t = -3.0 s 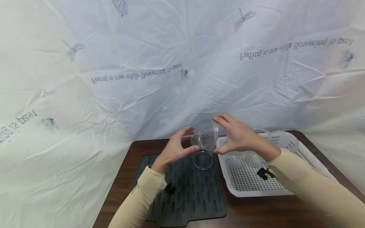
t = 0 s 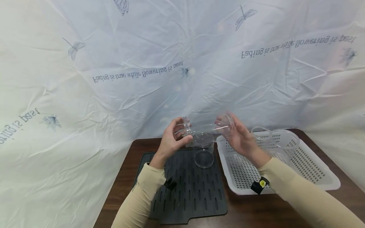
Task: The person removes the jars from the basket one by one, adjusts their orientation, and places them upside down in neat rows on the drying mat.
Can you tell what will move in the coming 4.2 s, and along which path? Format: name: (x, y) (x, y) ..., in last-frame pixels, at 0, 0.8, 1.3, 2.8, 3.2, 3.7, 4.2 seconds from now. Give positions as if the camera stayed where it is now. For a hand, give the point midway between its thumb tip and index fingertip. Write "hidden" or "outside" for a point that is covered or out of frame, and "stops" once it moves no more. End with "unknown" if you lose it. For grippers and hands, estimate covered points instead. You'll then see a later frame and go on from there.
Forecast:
wide clear plastic jar: (209, 130) (209, 131) (208, 134) (205, 150) (203, 154) (202, 159) (203, 164)
left hand: (190, 127) (190, 126) (178, 137) (170, 164) (169, 167) (167, 171) (167, 172)
right hand: (231, 116) (225, 123) (224, 121) (210, 137) (206, 142) (202, 149) (201, 156)

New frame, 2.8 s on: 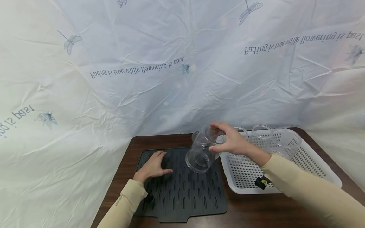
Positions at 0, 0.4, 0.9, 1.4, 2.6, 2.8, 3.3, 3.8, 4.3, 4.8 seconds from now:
wide clear plastic jar: (205, 149) (203, 153) (202, 158) (203, 163) (203, 168) stops
left hand: (169, 163) (168, 165) (167, 169) (167, 170) unknown
right hand: (211, 137) (207, 142) (203, 148) (201, 155) (201, 161) (203, 154) (215, 131) (238, 116) (254, 114) (261, 115)

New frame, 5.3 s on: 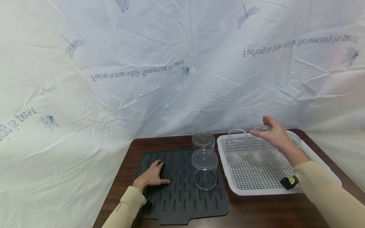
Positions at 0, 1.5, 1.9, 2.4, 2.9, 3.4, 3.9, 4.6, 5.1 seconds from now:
tall narrow clear plastic jar: (258, 146) (255, 147) (255, 147) (254, 148) (255, 149) (255, 149) (256, 147) (259, 143) (260, 138)
right hand: (261, 123) (259, 134) (258, 137) (256, 141) (255, 147) (255, 148) (256, 145) (258, 140) (258, 136)

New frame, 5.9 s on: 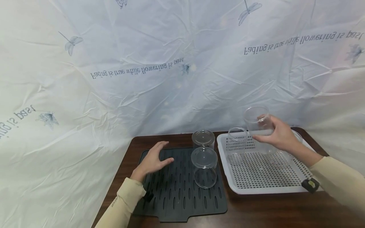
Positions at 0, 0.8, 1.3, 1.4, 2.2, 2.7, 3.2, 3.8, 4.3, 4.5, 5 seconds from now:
tall narrow clear plastic jar: (259, 130) (249, 122) (238, 119) (235, 119) (219, 120) (210, 122) (206, 126) (205, 127) (205, 127) (205, 126) (209, 124)
left hand: (172, 151) (176, 139) (179, 133) (180, 132) (188, 127) (191, 126) (195, 126) (196, 128) (193, 128) (192, 127) (189, 127)
right hand: (259, 128) (246, 122) (238, 119) (236, 119) (224, 120) (218, 124) (212, 127) (210, 128) (208, 127) (207, 124) (212, 110)

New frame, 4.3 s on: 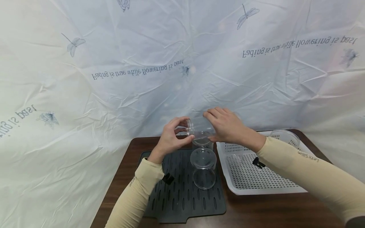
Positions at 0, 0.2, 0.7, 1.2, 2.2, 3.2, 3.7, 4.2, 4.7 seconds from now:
tall narrow clear plastic jar: (204, 127) (204, 126) (208, 124) (210, 122) (211, 123) (209, 128) (209, 129) (210, 128) (215, 124)
left hand: (193, 128) (191, 128) (188, 127) (186, 126) (185, 128) (185, 130) (185, 131) (185, 132) (183, 131)
right hand: (207, 128) (206, 125) (211, 111) (224, 102) (234, 111) (225, 119) (225, 123) (226, 123) (232, 117)

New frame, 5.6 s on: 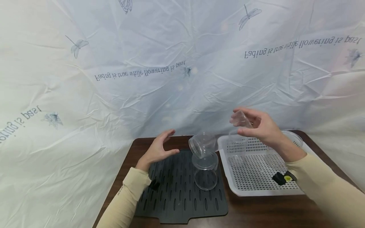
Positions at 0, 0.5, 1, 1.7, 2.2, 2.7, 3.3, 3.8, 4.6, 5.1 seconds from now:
tall narrow clear plastic jar: (220, 134) (221, 145) (221, 155) (219, 165) (215, 175) (210, 182) (211, 186) (209, 187) stops
left hand: (178, 141) (175, 146) (172, 151) (170, 158) (168, 163) (167, 166) stops
right hand: (237, 121) (235, 130) (229, 138) (222, 151) (214, 164) (207, 174) (205, 178) (204, 182) (202, 185) (202, 185)

